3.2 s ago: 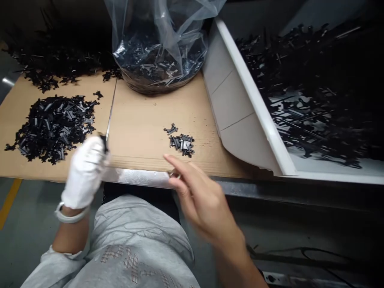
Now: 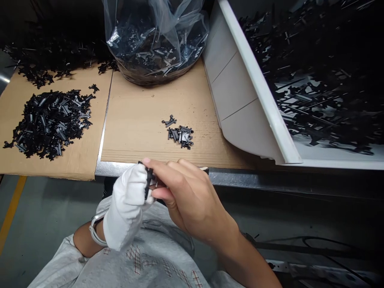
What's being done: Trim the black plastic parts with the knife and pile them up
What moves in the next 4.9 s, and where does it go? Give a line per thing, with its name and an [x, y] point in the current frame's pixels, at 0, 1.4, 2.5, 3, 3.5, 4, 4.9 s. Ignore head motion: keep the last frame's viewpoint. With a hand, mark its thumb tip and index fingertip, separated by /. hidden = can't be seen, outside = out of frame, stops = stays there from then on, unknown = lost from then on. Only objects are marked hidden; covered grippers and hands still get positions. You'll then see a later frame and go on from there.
left hand: [148, 166]/[153, 189] [155, 169]/[152, 186] [152, 171]/[147, 183] [141, 160]/[128, 193] [139, 165]/[143, 178] [157, 190]/[147, 171] [152, 178]/[155, 179]
right hand: [148, 187]/[140, 164] [152, 193]/[142, 164] [150, 182]/[143, 166] [160, 190]/[152, 184] unknown

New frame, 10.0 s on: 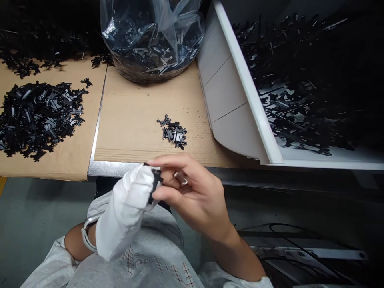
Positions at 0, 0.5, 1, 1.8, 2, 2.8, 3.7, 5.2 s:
small trimming knife: [181, 178] [191, 168] [178, 167] [158, 167] [147, 172] [155, 182] [158, 188] hidden
black plastic part: [154, 184] [162, 172] [176, 135] hidden hidden hidden hidden hidden
black plastic part: hidden hidden hidden hidden [127, 158] [148, 180] [149, 183] hidden
left hand: [147, 165]/[156, 184] [146, 162]/[148, 176] [55, 147]/[54, 144] unknown
right hand: [152, 193]/[144, 164] [157, 164]/[164, 172] unknown

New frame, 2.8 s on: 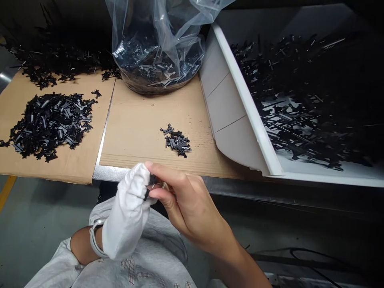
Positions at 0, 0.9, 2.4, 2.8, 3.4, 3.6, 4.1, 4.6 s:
small trimming knife: [155, 186] [158, 192] hidden [201, 146] [204, 162] [193, 167] [126, 179] [149, 183]
black plastic part: [149, 185] [150, 187] hidden [173, 147] hidden hidden hidden hidden
black plastic part: hidden hidden hidden hidden hidden hidden [107, 174] [138, 163]
left hand: [159, 184]/[168, 172] [146, 169]/[160, 179] [54, 153]/[51, 147] [53, 157]/[52, 148] [47, 151]/[51, 151] [41, 147]/[48, 149] [104, 172]/[101, 158] [130, 146]/[136, 165]

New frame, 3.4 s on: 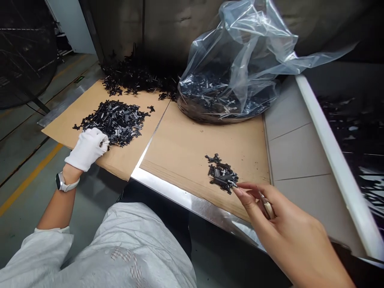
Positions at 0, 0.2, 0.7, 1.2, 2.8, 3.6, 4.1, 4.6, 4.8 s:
small trimming knife: [267, 207] [249, 207] [175, 189] [202, 202] [199, 213] [203, 214] [222, 215] [242, 217] [232, 213]
black plastic part: hidden hidden [155, 178] [192, 179] [194, 209] [196, 209] [198, 209] [195, 207] [193, 201]
left hand: [103, 141]/[104, 142] [102, 137]/[105, 139] [155, 175]/[152, 162] [189, 162]/[184, 181] [189, 184]/[188, 206] [192, 178]/[195, 210] [198, 182]/[195, 208] [215, 212]/[207, 199] [209, 218]/[220, 208]
right hand: [235, 187]/[235, 193] [221, 189]/[218, 192] [163, 187]/[162, 183] [193, 202]/[188, 187] [190, 211]/[186, 196] [190, 215]/[190, 195] [195, 213]/[189, 195] [208, 196]/[203, 195] [196, 195]/[196, 198]

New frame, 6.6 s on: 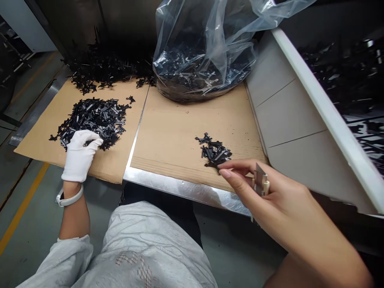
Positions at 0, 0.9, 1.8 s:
small trimming knife: [261, 184] [229, 202] [222, 230]
black plastic part: [89, 143] [190, 186] [213, 220]
left hand: [97, 138]/[98, 140] [199, 190]/[188, 203] unknown
right hand: [222, 172]/[220, 176] [219, 210]/[190, 171] [211, 235]/[195, 194]

